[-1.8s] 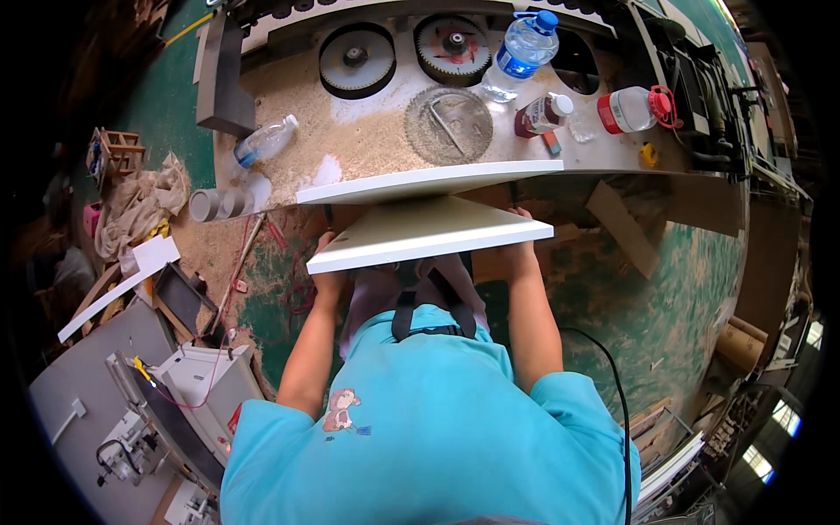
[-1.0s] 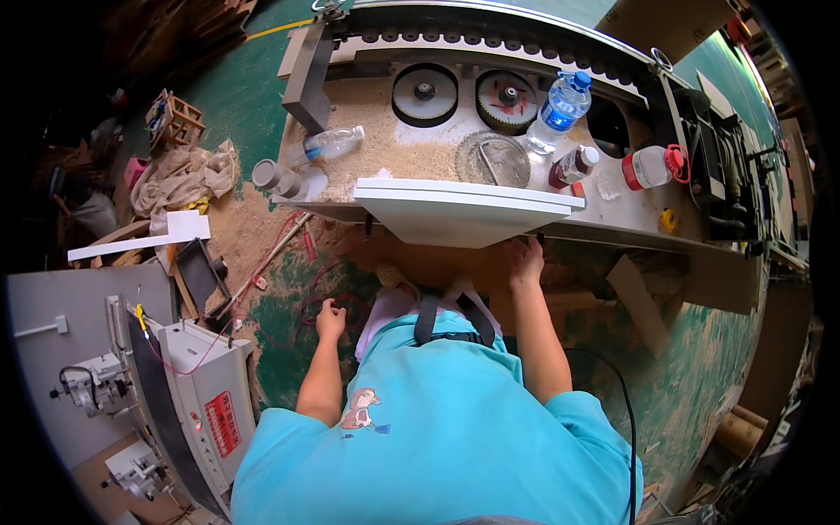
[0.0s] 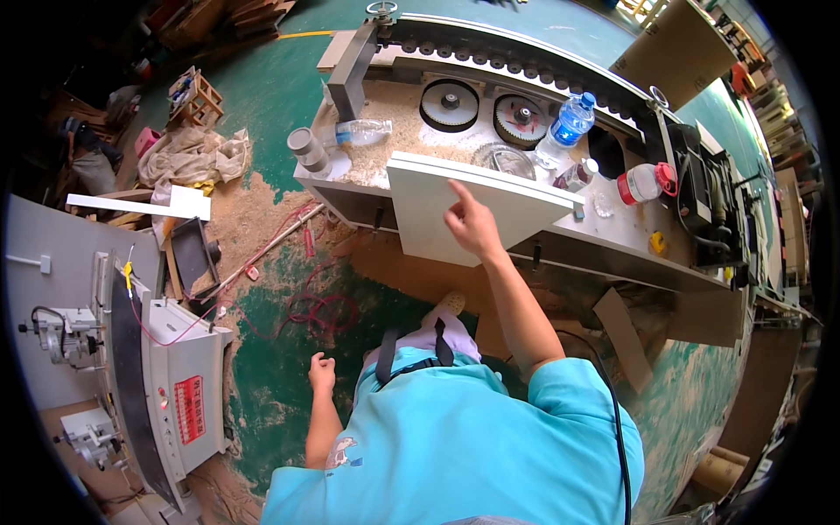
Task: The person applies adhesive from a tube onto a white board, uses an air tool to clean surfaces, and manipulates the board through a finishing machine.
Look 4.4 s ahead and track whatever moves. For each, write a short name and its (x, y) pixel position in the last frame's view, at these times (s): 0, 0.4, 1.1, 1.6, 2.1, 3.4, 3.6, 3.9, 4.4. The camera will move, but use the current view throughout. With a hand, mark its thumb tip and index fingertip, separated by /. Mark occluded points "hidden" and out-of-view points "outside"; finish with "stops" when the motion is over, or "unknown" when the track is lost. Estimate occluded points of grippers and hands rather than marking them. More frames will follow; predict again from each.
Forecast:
long white board: hidden hidden outside outside outside (169, 392) (157, 390) (151, 393) (168, 393)
yellow air blow gun with pink hose: (129, 274) (129, 274) (129, 274) (129, 274) (129, 274) (129, 274) (141, 265) (146, 289) (148, 364)
left hand: (332, 357)/(322, 351) (322, 402)/(318, 400) (257, 431)/(260, 431) (339, 516)/(350, 522) (305, 498)/(311, 481) (171, 434)/(181, 432) (159, 424)/(164, 431) (150, 400)/(144, 399) (158, 456)/(163, 464)
right hand: (449, 214)/(448, 192) (319, 308)/(337, 307) (309, 304)/(317, 303) (173, 380)/(175, 377) (248, 460)/(261, 456) (139, 318)/(146, 310) (146, 278)/(149, 253) (152, 291)/(159, 288) (155, 368)/(160, 367)

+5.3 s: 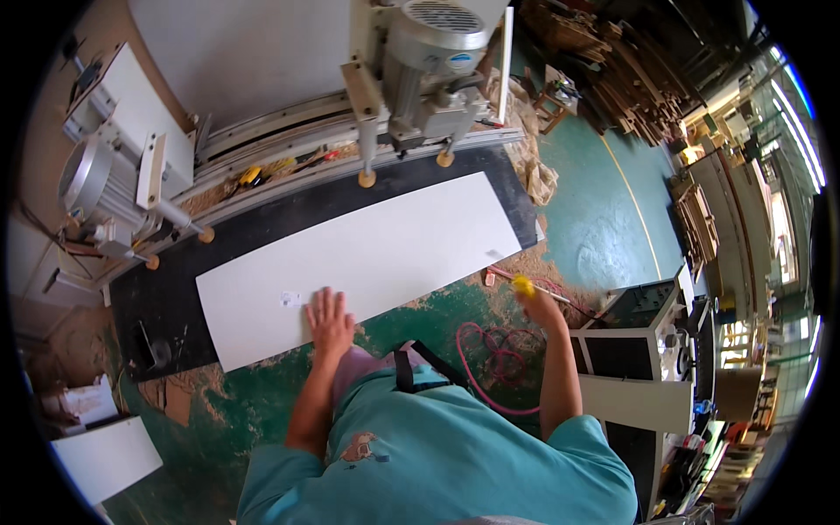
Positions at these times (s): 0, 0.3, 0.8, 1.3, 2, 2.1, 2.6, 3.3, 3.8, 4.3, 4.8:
yellow air blow gun with pink hose: (524, 285) (494, 297) (403, 351) (240, 367) (312, 317) (323, 308) (331, 298) (218, 361) (190, 400) (198, 421) (201, 419)
small metal scraper blade: hidden hidden hidden hidden (464, 217) (483, 194) (414, 203) (268, 249) (230, 266) (205, 285) (234, 367)
left hand: (350, 314)/(340, 292) (485, 328)/(482, 299) (408, 361)/(398, 346) (259, 363)/(263, 355) (319, 329)/(310, 328) (329, 321)/(319, 321) (337, 312)/(327, 314) (231, 369)/(229, 368) (203, 405)/(206, 404) (212, 423)/(214, 424) (214, 422)/(216, 422)
right hand: (517, 290)/(522, 295) (481, 302)/(499, 283) (424, 117)/(429, 96) (97, 177)/(96, 167) (465, 228)/(471, 217) (483, 201)/(488, 194) (418, 217)/(417, 203) (281, 262)/(277, 248) (236, 277)/(233, 265) (217, 283)/(207, 281) (243, 356)/(230, 357)

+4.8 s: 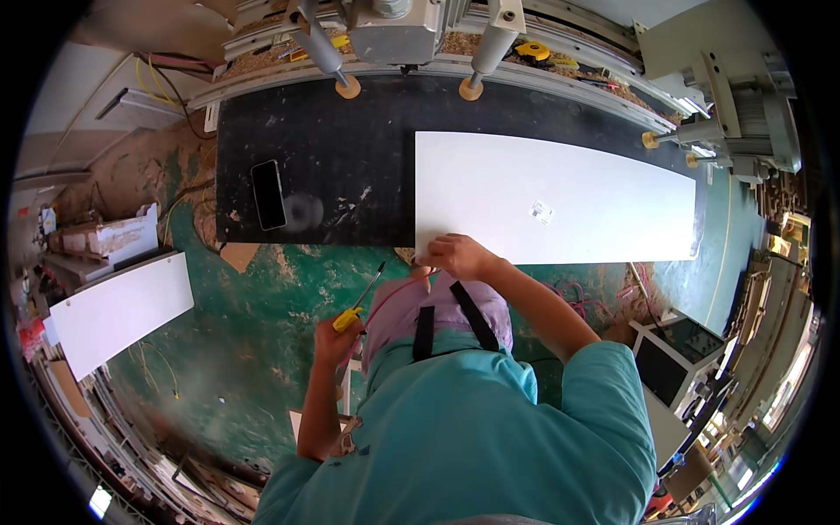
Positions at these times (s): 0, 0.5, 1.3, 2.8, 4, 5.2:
yellow air blow gun with pink hose: (346, 319) (396, 280) (542, 269) (430, 260) (326, 324) (301, 322)
small metal scraper blade: (420, 261) (581, 227) (688, 170) (603, 222) (427, 225) (555, 249)
left hand: (358, 321)/(355, 319) (410, 286)/(405, 287) (552, 277)/(538, 271) (447, 269)/(431, 268) (339, 329)/(333, 330) (311, 329)/(306, 321)
right hand: (440, 251)/(420, 248) (585, 242)/(585, 228) (685, 177)/(683, 176) (604, 239)/(602, 237) (449, 243)/(450, 233) (556, 262)/(557, 253)

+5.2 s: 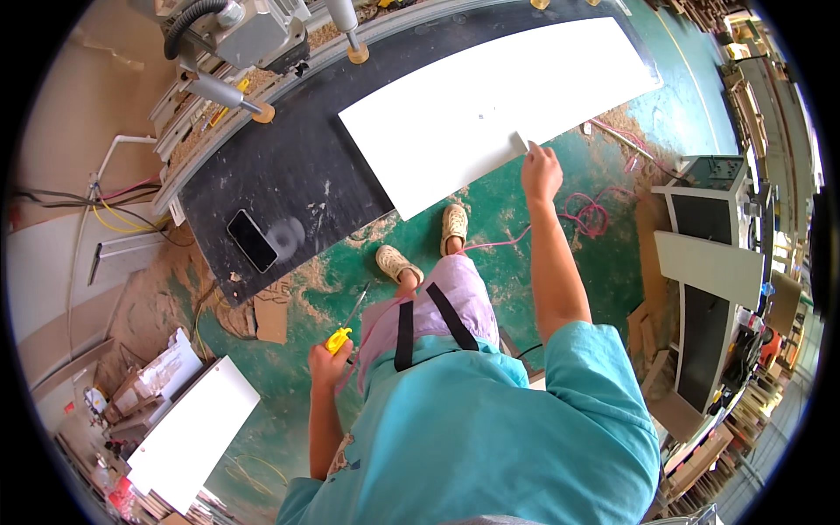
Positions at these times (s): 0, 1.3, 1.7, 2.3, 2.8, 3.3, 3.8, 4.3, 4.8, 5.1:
long white board: (505, 102) (505, 102) (493, 92) (505, 37) (492, 87) (492, 113) stops
yellow air blow gun with pink hose: (339, 340) (454, 200) (608, 245) (683, 150) (675, 172) (673, 125) (558, 168) (326, 218) (397, 202) (451, 179)
small metal scraper blade: (521, 142) hidden hidden hidden hidden hidden hidden hidden (411, 39) (558, 60)
left hand: (350, 341)/(344, 338) (434, 239)/(447, 198) (479, 162)/(487, 122) (501, 25)/(477, 18) (482, 44)/(457, 51) (474, 115)/(470, 95) (397, 254)/(383, 255) (329, 199)/(343, 192) (425, 198)/(425, 202) (468, 181)/(467, 192)
right hand: (529, 153)/(525, 145) (448, 220)/(448, 190) (612, 261)/(600, 240) (683, 162)/(681, 139) (676, 179)/(672, 164) (672, 131)/(677, 122) (561, 175)/(550, 162) (188, 26)/outside (433, 44)/(427, 44) (568, 66)/(561, 63)

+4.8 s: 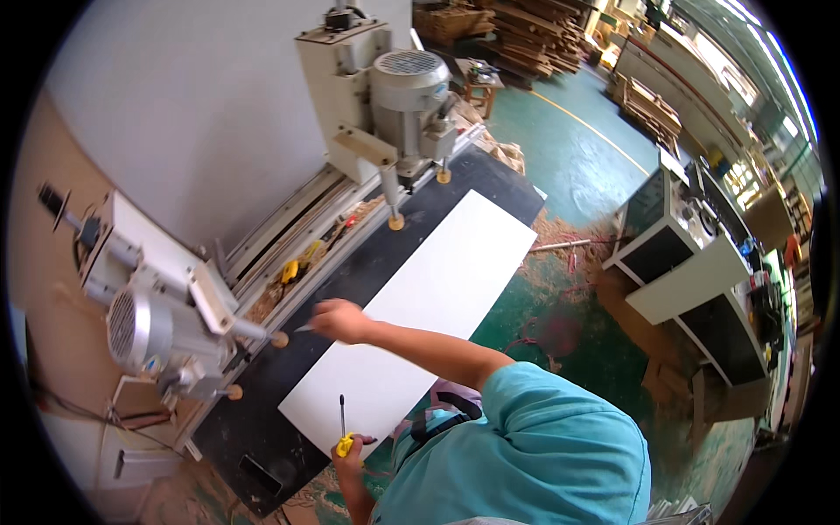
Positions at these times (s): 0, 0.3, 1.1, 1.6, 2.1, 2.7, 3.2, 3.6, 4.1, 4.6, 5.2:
yellow air blow gun with pink hose: (344, 445) (376, 417) (375, 375) (378, 415) (393, 492) outside (446, 517) (511, 489) (560, 451) (575, 428) (592, 342)
small metal scraper blade: (303, 328) (441, 251) (568, 266) (469, 296) (343, 326) (294, 408) (293, 386) (313, 423) (342, 467) (462, 333) (487, 282)
left hand: (362, 437)/(365, 438) (391, 413)/(393, 420) (393, 373)/(393, 380) (392, 406)/(393, 415) (399, 482)/(401, 486) (404, 519)/(410, 521) (444, 509)/(452, 507) (503, 481)/(508, 477) (549, 446)/(556, 441) (567, 422)/(572, 419) (588, 332)/(592, 333)
right hand: (320, 326)/(316, 327) (451, 253)/(445, 252) (559, 279)/(562, 279) (469, 196)/(466, 196) (350, 334)/(341, 324) (299, 408)/(298, 408) (297, 384)/(294, 385) (412, 491)/(411, 491) (337, 458)/(341, 462) (462, 318)/(461, 329) (534, 236)/(530, 239)

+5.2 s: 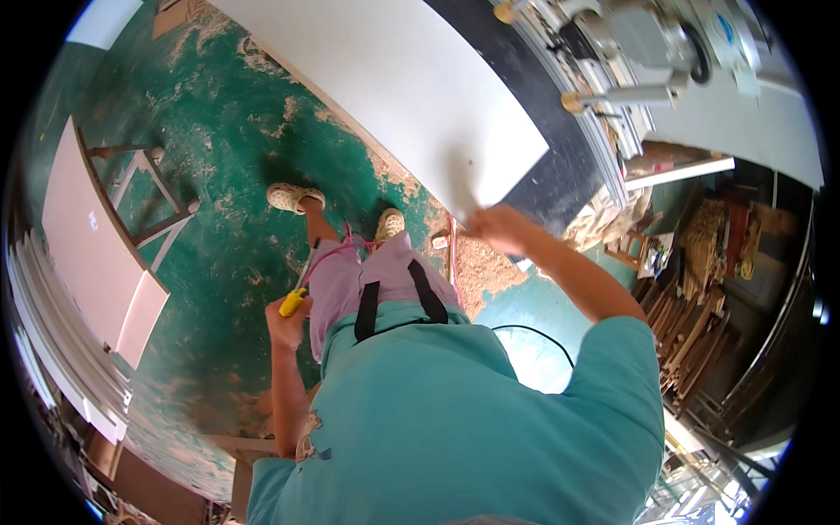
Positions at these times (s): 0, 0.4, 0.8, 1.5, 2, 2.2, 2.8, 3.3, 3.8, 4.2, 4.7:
yellow air blow gun with pink hose: (293, 302) (329, 321) (318, 345) (291, 321) (300, 291) (313, 296) (293, 286) (277, 289) (285, 274) (272, 193) (320, 106)
small metal scraper blade: (410, 148) (453, 181) (537, 149) hidden hidden hidden (542, 142) (502, 174) (455, 213) (482, 123) (530, 187)
left hand: (307, 297)/(307, 305) (350, 321)/(336, 325) (336, 339)/(325, 350) (311, 321)/(301, 328) (319, 293)/(307, 300) (333, 296)/(324, 303) (315, 283)/(306, 293) (300, 292)/(291, 296) (300, 290)/(282, 280) (291, 205)/(271, 205) (339, 120)/(322, 118)
right hand: (470, 238)/(465, 232) (475, 190)/(465, 180) (535, 160)/(528, 152) (483, 198)/(480, 193) (496, 149)/(496, 144) (554, 142)/(552, 137) (544, 149)/(541, 146) (535, 165)/(528, 157) (455, 223)/(458, 219) (481, 130)/(481, 124) (530, 189)/(531, 190)

